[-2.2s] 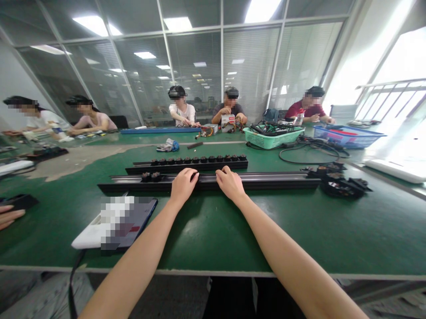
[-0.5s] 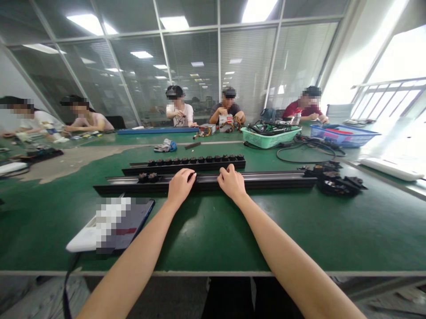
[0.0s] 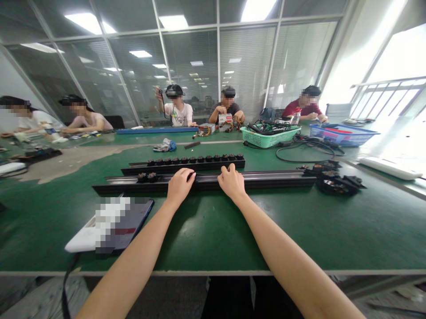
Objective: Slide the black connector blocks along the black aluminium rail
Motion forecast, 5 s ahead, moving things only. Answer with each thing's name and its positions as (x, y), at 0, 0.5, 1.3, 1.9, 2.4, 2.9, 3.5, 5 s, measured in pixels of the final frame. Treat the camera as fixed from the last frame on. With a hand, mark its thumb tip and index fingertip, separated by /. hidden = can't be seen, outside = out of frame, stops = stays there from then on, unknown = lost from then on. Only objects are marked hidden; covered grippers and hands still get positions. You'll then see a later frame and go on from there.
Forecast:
black connector block: (227, 170) (229, 170) (232, 170) (233, 170) (236, 170) (237, 170) (239, 170) (240, 172)
right hand: (223, 174)/(223, 173) (224, 174)/(224, 173) (227, 173)/(228, 171) (228, 172)/(229, 171) (230, 172)/(231, 171) (231, 172)/(233, 171) (233, 172)/(235, 170) (238, 172)/(240, 170)

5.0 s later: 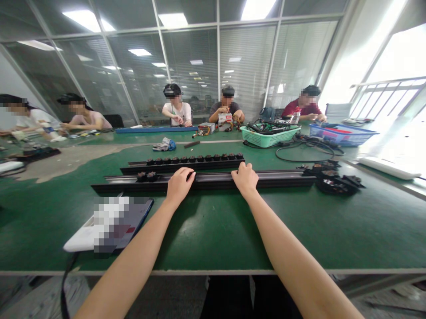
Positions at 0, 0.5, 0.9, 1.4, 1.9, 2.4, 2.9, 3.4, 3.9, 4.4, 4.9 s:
black connector block: (240, 171) (241, 171) (240, 171) (242, 171) (245, 171) stops

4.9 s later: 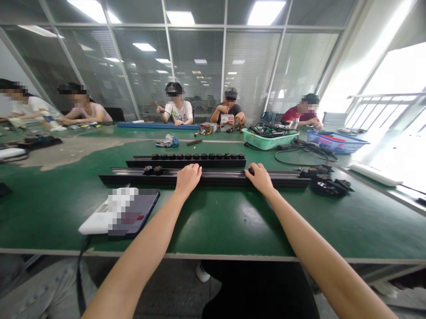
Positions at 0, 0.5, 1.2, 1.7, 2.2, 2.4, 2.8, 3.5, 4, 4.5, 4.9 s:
black connector block: (252, 170) (253, 171) (255, 170) (254, 170) (256, 170) (256, 170) (257, 170) (258, 171) (259, 170) stops
right hand: (247, 171)/(248, 171) (247, 171)/(249, 171) (248, 170)/(252, 169) (249, 171)/(252, 170) (252, 171)/(254, 170) (252, 171)/(254, 170) (252, 171)/(255, 169) (254, 171)/(256, 170) (255, 171)/(257, 170) (256, 171)/(259, 170) (258, 172)/(261, 170)

